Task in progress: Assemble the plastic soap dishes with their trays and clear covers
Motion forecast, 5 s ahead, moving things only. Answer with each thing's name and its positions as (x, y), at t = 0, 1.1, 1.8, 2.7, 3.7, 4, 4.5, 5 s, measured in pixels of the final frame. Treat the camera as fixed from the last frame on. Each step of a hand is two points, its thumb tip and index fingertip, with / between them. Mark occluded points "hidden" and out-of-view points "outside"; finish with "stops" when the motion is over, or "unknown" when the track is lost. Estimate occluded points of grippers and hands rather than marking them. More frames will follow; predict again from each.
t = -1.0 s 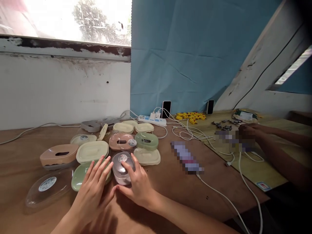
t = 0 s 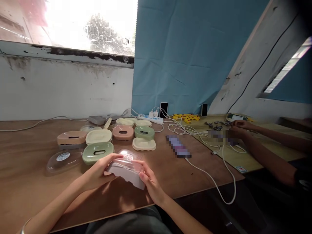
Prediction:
lavender soap dish with clear cover: (127, 174) (116, 187) (114, 190) (114, 190) (114, 192) (113, 192) (114, 191) (108, 190)
cream soap dish tray: (144, 144) (144, 144) (144, 144) (144, 144) (144, 144) (144, 144) (143, 144) (148, 154)
left hand: (115, 173)/(122, 157) (108, 196)/(111, 175) (104, 195)/(110, 178) (107, 200)/(111, 183) (107, 207)/(108, 184) (107, 207)/(107, 184) (107, 206)/(107, 184) (103, 204)/(102, 183)
right hand: (139, 172)/(131, 164) (132, 211)/(130, 168) (131, 210)/(131, 166) (130, 209)/(127, 173) (136, 193)/(133, 166) (155, 158)/(151, 146) (151, 150)/(148, 146) (161, 161)/(161, 157)

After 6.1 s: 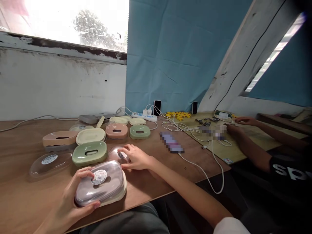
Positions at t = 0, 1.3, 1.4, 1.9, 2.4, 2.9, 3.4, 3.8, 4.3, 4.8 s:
lavender soap dish with clear cover: (100, 184) (100, 184) (99, 184) (99, 184) (100, 184) (100, 184) (103, 185) (103, 187) (66, 173) (96, 187)
clear cover with round sticker: (120, 155) (171, 164) (177, 165) (167, 172) (181, 171) (191, 192) (159, 156) (142, 157) (133, 156) (133, 158)
left hand: (98, 195)/(92, 176) (97, 195)/(93, 176) (98, 196)/(93, 176) (98, 196)/(93, 176) (98, 196)/(93, 178) (97, 197)/(93, 178) (100, 197)/(100, 177) (101, 201)/(103, 177) (57, 176)/(60, 164) (96, 200)/(94, 177)

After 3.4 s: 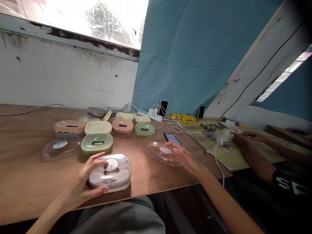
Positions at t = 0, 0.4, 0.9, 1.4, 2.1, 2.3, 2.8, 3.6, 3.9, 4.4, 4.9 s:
lavender soap dish with clear cover: (111, 172) (111, 175) (79, 158) (105, 174) (109, 179) (109, 180) (107, 180) (46, 174) (43, 172) stops
cream soap dish tray: (116, 185) (116, 185) (116, 185) (116, 185) (113, 193) (112, 189) (108, 182) (47, 174) stops
clear cover with round sticker: (165, 153) (147, 152) (138, 150) (139, 152) (142, 154) (142, 154) (142, 154) (142, 154) (140, 153) (140, 153) (143, 149)
green soap dish with cream tray: (97, 144) (97, 144) (97, 144) (97, 144) (97, 144) (97, 144) (97, 144) (97, 144) (97, 144) (100, 143) (108, 160)
left hand: (107, 183)/(107, 165) (108, 187)/(110, 166) (71, 158)/(72, 149) (104, 185)/(103, 165) (105, 194)/(108, 171) (105, 196)/(107, 172) (99, 197)/(105, 174) (37, 181)/(36, 164) (87, 169)/(90, 153) (103, 152)/(101, 147) (106, 170)/(107, 165)
right hand: (171, 148)/(163, 148) (158, 143)/(145, 143) (137, 158)/(136, 147) (136, 163)/(132, 151) (123, 196)/(119, 165) (123, 198)/(118, 166) (120, 197)/(116, 167) (126, 175)/(123, 157) (139, 162)/(141, 144) (141, 160)/(143, 147) (142, 157)/(146, 144)

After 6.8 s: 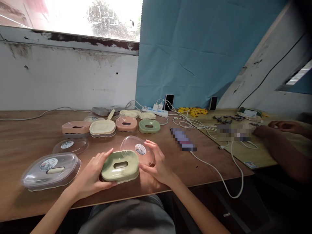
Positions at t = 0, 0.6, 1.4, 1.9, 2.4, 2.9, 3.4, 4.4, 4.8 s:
clear cover with round sticker: (137, 151) (134, 153) (128, 164) (124, 171) stops
green soap dish with cream tray: (120, 166) (119, 164) (122, 173) stops
left hand: (114, 178)/(115, 150) (113, 174)/(113, 149) (113, 186)/(116, 153) (114, 191)/(110, 150) (115, 191)/(115, 154) (114, 185)/(116, 156) (114, 188)/(116, 156) (114, 196)/(115, 157) (114, 194)/(116, 158)
right hand: (140, 164)/(144, 145) (139, 168)/(142, 146) (136, 181)/(135, 155) (130, 194)/(127, 164) (130, 190)/(127, 163) (131, 189)/(127, 162) (138, 202)/(129, 163) (135, 202)/(130, 165) (135, 200)/(130, 164)

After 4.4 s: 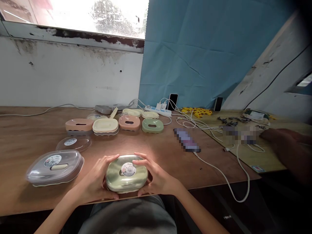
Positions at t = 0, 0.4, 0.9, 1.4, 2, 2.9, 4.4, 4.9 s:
clear cover with round sticker: (127, 171) (126, 171) (126, 171) (127, 171) (137, 149) (121, 167) (120, 167) (118, 167)
green soap dish with cream tray: (127, 175) (126, 175) (126, 174) (127, 175) (137, 153) (121, 172) stops
left hand: (117, 195)/(119, 156) (117, 193)/(119, 156) (118, 190)/(119, 156) (118, 186)/(119, 156) (114, 169)/(121, 159) (113, 171)/(120, 158) (112, 172)/(121, 162) (118, 177)/(128, 168)
right hand: (138, 202)/(133, 164) (138, 200)/(133, 163) (138, 195)/(133, 163) (136, 193)/(132, 162) (142, 166)/(142, 146) (126, 193)/(125, 158) (127, 193)/(126, 158) (126, 196)/(125, 159)

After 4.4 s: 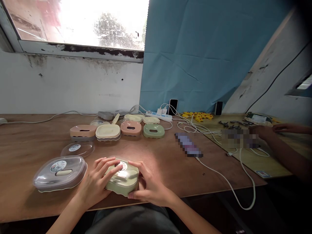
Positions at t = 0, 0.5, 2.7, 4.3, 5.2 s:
clear cover with round sticker: (122, 173) (120, 173) hidden (54, 163) (54, 163)
green soap dish with cream tray: (122, 179) (121, 180) hidden (56, 168) (56, 168)
clear cover with round sticker: (78, 150) (78, 150) (78, 150) (80, 148) (155, 127)
left hand: (114, 177)/(123, 167) (121, 183)/(130, 173) unknown
right hand: (129, 199)/(128, 163) (129, 202)/(127, 164) (134, 170)/(132, 155) (82, 158)/(82, 143) (160, 135)/(159, 125)

